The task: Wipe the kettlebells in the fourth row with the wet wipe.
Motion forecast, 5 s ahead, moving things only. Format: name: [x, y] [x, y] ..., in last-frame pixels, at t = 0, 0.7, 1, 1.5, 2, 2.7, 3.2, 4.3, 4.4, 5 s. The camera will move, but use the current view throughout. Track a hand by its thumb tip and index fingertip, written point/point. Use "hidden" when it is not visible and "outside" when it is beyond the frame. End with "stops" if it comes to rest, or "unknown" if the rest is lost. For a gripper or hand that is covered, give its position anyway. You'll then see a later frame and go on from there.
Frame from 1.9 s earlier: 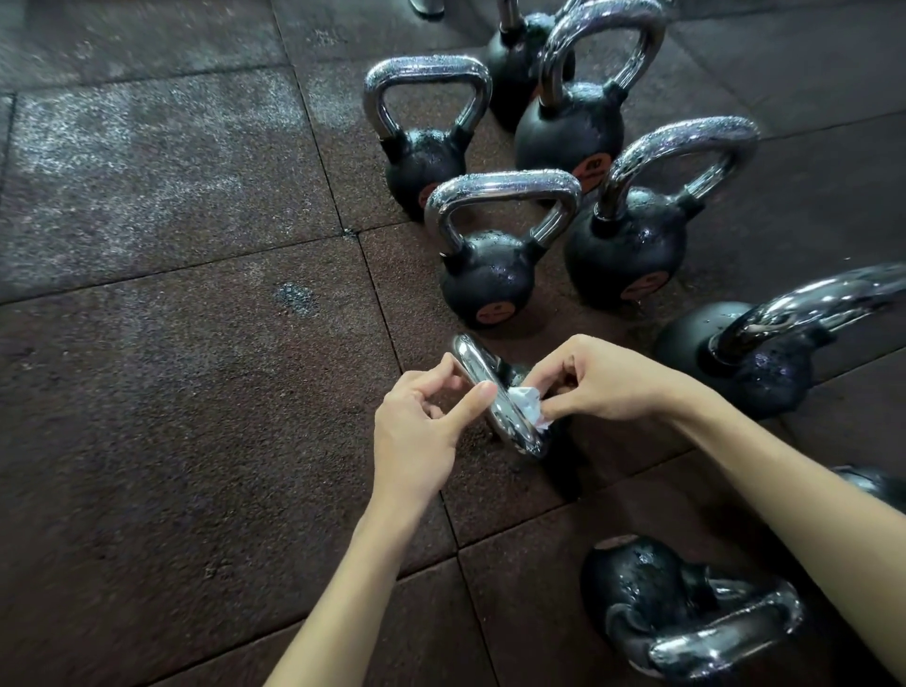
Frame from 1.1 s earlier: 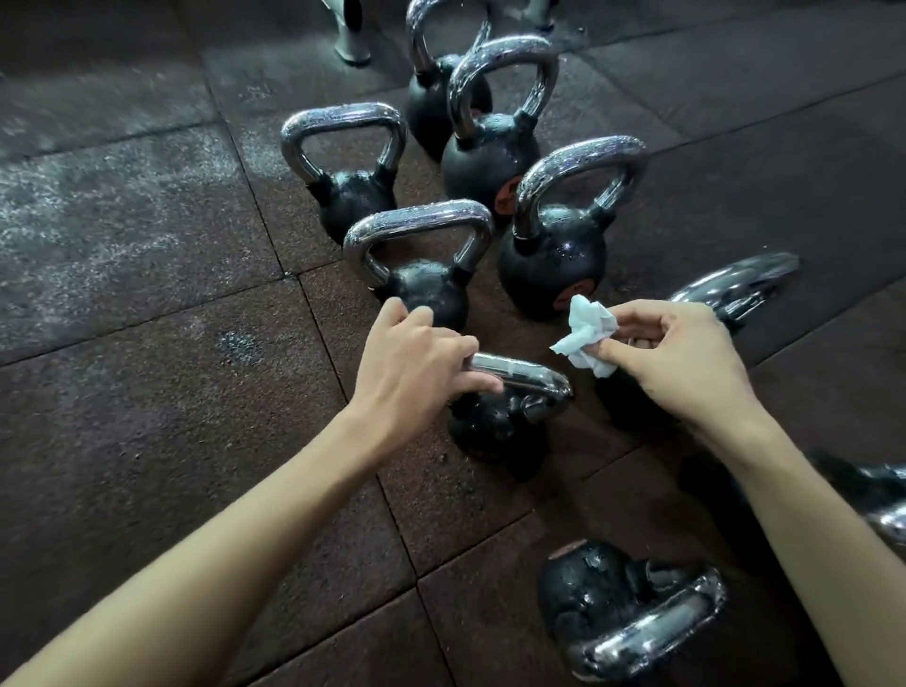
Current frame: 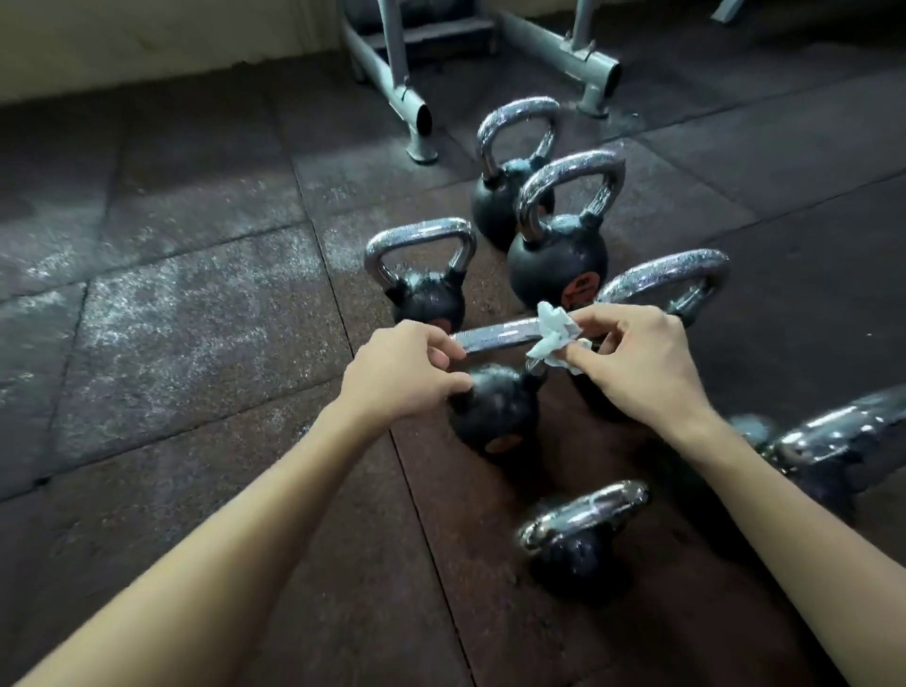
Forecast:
white wet wipe: [555, 337] [516, 313] [480, 328] [470, 326] [520, 312] [531, 320] [508, 340] [476, 312] [463, 307] [444, 342]
medium black kettlebell with chrome handle: [494, 387] [490, 391] [486, 397] [481, 394] [486, 388] [482, 389] [460, 391] [458, 381] [458, 381] [473, 387]
left hand: [471, 382]/[463, 358] [478, 357]/[462, 343] [475, 357]/[460, 336] [473, 360]/[448, 336] [477, 360]/[457, 341] [469, 356]/[467, 340] [423, 363]/[432, 333] [478, 329]/[481, 275] [468, 320]/[469, 284] [447, 346]/[437, 339]
right hand: [559, 346]/[555, 330] [523, 318]/[515, 308] [492, 334]/[484, 318] [480, 338]/[474, 322] [526, 324]/[522, 305] [532, 325]/[530, 306] [505, 338]/[506, 320] [471, 300]/[478, 304] [453, 297]/[463, 306] [482, 357]/[477, 317]

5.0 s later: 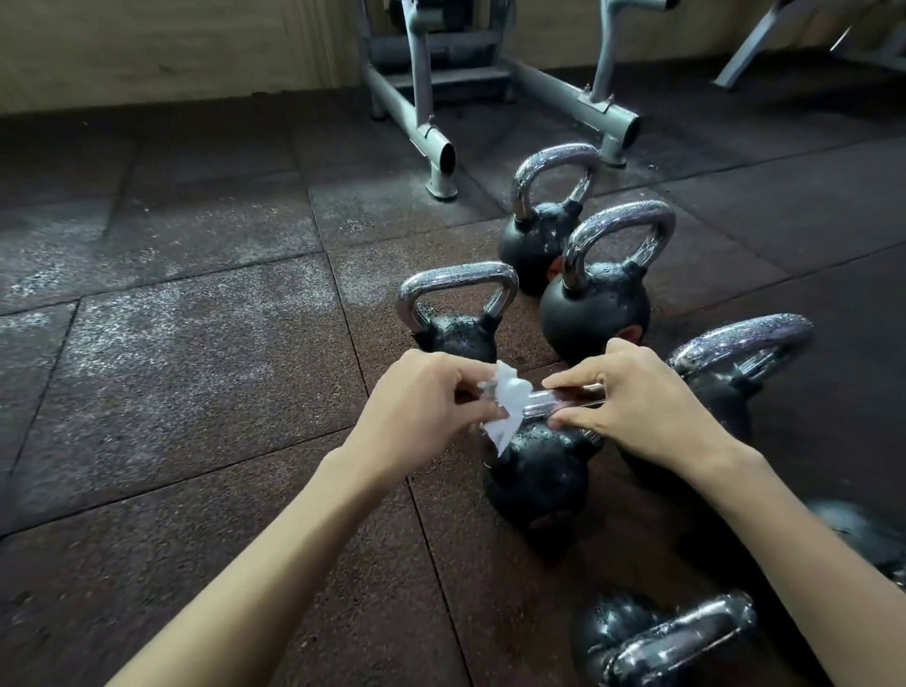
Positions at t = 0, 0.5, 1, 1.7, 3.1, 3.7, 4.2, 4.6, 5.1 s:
white wet wipe: [505, 404] [512, 412] [485, 423] [485, 459] [510, 413] [590, 409] [598, 412] [553, 420] [589, 404]
left hand: [509, 409]/[496, 399] [512, 413]/[506, 401] [484, 433]/[486, 406] [486, 466]/[475, 449] [504, 431]/[490, 420] [500, 384]/[500, 385] [515, 400]/[512, 394] [523, 413]/[492, 421] [567, 415]/[539, 405]
right hand: [545, 423]/[539, 375] [543, 426]/[549, 380] [559, 419]/[561, 385] [548, 415]/[554, 378] [541, 410]/[543, 368] [590, 406]/[608, 394] [593, 408]/[616, 398] [555, 419]/[572, 414] [590, 403]/[605, 398]

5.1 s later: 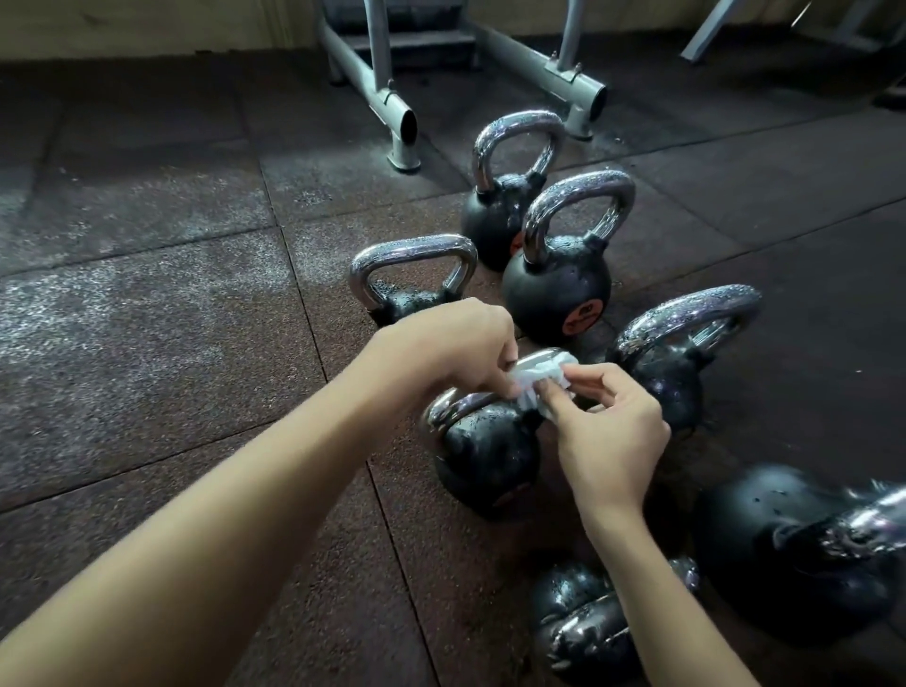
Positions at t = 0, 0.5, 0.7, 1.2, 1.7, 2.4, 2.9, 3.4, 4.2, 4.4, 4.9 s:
white wet wipe: [541, 378] [519, 378] [498, 369] [506, 378] [569, 366] [539, 379] [459, 394] [398, 383] [345, 442] [343, 488] [376, 515]
medium black kettlebell with chrome handle: [487, 438] [464, 427] [454, 422] [457, 422] [459, 442] [440, 463] [424, 465] [401, 464] [373, 471] [373, 462] [388, 453]
left hand: [519, 390]/[492, 380] [454, 375]/[463, 363] [427, 373]/[432, 364] [433, 386]/[439, 358] [469, 360]/[493, 369] [488, 390]/[443, 368] [424, 406]/[419, 357] [353, 404]/[360, 363] [349, 396]/[357, 358] [356, 394]/[364, 358] [375, 383]/[377, 353]
right hand: [541, 377]/[556, 372] [519, 368]/[533, 372] [496, 361]/[513, 357] [500, 375]/[519, 368] [563, 367]/[578, 346] [533, 381]/[542, 360] [460, 401]/[466, 377] [396, 381]/[398, 364] [349, 443]/[349, 424] [344, 492]/[340, 475] [374, 529]/[371, 511]

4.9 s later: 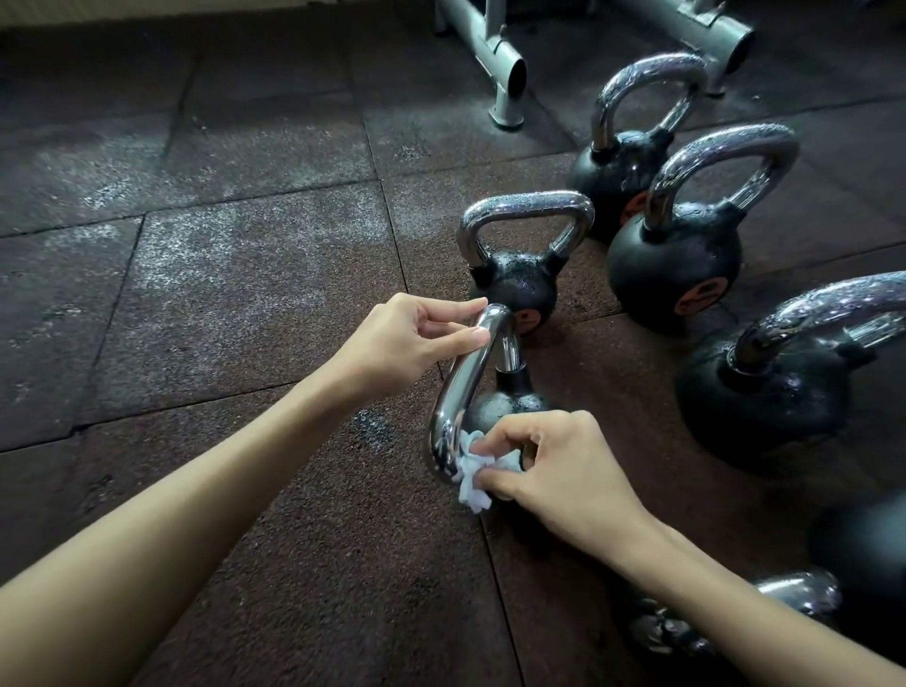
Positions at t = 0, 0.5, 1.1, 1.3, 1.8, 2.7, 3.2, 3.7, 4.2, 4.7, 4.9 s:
white wet wipe: [481, 467] [527, 371] [522, 355] [516, 346] [517, 364] [499, 446] [520, 453] [668, 387] [693, 366] [718, 330] [720, 320]
medium black kettlebell with chrome handle: [494, 409] [511, 427] [505, 426] [504, 425] [511, 423] [506, 417] [515, 417] [538, 430] [535, 429] [573, 423] [576, 427]
left hand: [491, 337]/[490, 308] [521, 344]/[517, 310] [516, 332]/[511, 301] [513, 334]/[510, 307] [525, 335]/[516, 301] [517, 333]/[511, 305] [542, 342]/[531, 307] [623, 358]/[594, 328] [565, 398]/[615, 355] [649, 374]/[573, 349] [645, 374]/[571, 359]
right hand: [479, 480]/[478, 462] [515, 373]/[525, 355] [509, 342]/[533, 338] [502, 334]/[519, 341] [509, 372]/[512, 361] [490, 435]/[479, 417] [504, 447]/[487, 438] [667, 379]/[671, 361] [691, 351]/[700, 331] [720, 316]/[733, 299] [724, 306]/[735, 286]

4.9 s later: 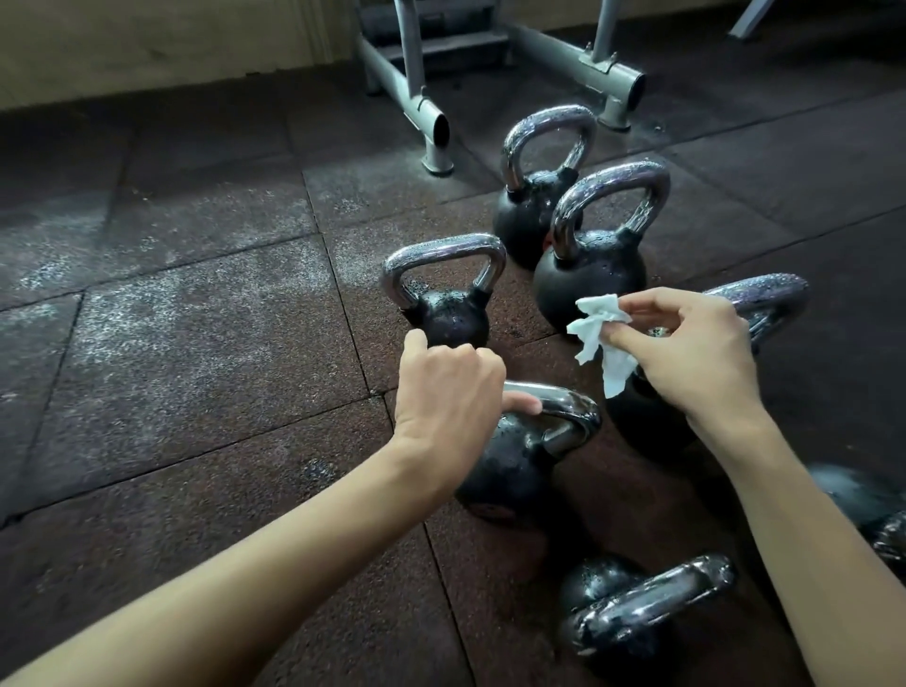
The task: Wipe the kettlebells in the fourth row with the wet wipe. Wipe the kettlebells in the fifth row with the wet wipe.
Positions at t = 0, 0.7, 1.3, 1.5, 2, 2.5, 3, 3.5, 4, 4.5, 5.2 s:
white wet wipe: [603, 339] [619, 330] [509, 212] [491, 208] [462, 231] [457, 231] [448, 238] [463, 241] [438, 230] [433, 239] [448, 288]
small black kettlebell with orange label: [446, 299] [446, 299] [450, 293] [447, 292] [433, 291] [429, 285] [427, 287] [431, 292] [420, 291] [406, 288] [392, 281]
left hand: [543, 394]/[474, 390] [547, 387]/[464, 393] [428, 255]/[430, 232] [428, 254]/[427, 232] [419, 257]/[421, 241] [418, 254]/[421, 230] [421, 257]/[424, 230] [432, 257]/[430, 244] [403, 267]/[404, 252] [385, 273]/[388, 259] [362, 273]/[371, 262]
right hand: [603, 326]/[609, 308] [614, 311]/[627, 296] [510, 203]/[507, 191] [494, 192]/[487, 186] [469, 216]/[466, 215] [463, 221]/[470, 219] [459, 226]/[463, 229] [471, 228]/[466, 205] [436, 222]/[448, 204] [436, 231]/[446, 222] [447, 278]/[453, 272]

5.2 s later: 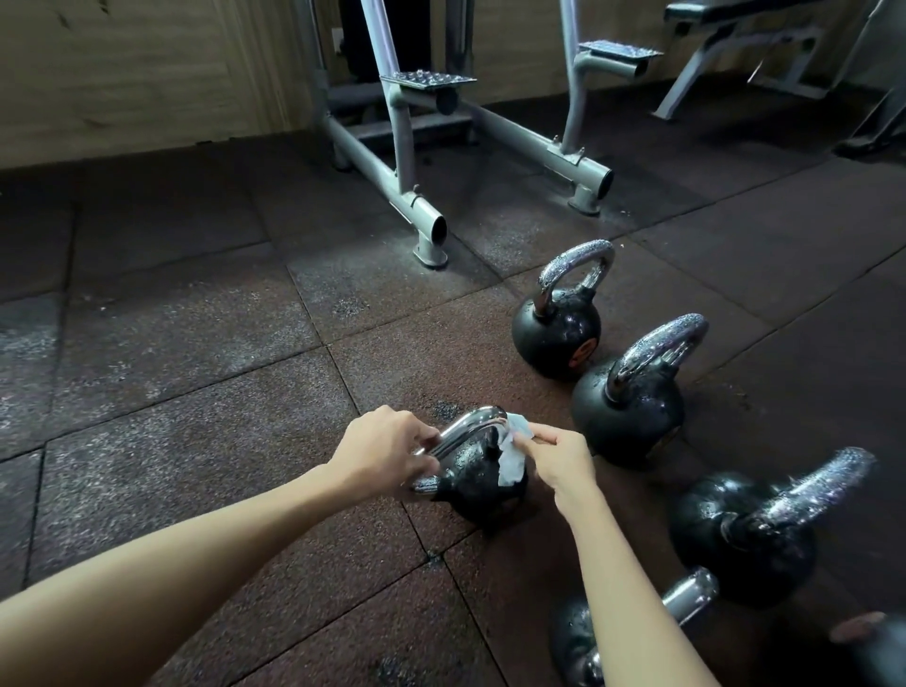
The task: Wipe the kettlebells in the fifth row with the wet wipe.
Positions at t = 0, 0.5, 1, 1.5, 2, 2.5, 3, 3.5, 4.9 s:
white wet wipe: [512, 446] [589, 430] [526, 421] [496, 412] [486, 427] [493, 413] [484, 424] [573, 432] [532, 427]
small black kettlebell with orange label: [477, 467] [518, 468] [505, 468] [505, 468] [509, 467] [513, 468] [522, 460] [565, 473] [565, 461]
left hand: [442, 460]/[445, 441] [527, 428]/[516, 418] [523, 445]/[540, 374] [498, 405]/[500, 383] [486, 425]/[487, 407] [488, 413]/[494, 395] [493, 422]/[490, 409] [569, 435]/[580, 414] [537, 435]/[529, 410]
right hand: [511, 436]/[514, 427] [598, 414]/[599, 401] [536, 410]/[537, 413] [506, 409]/[502, 407] [528, 432]/[526, 405] [532, 426]/[537, 403] [562, 431]/[562, 415] [620, 465]/[620, 443] [595, 451]/[604, 460]

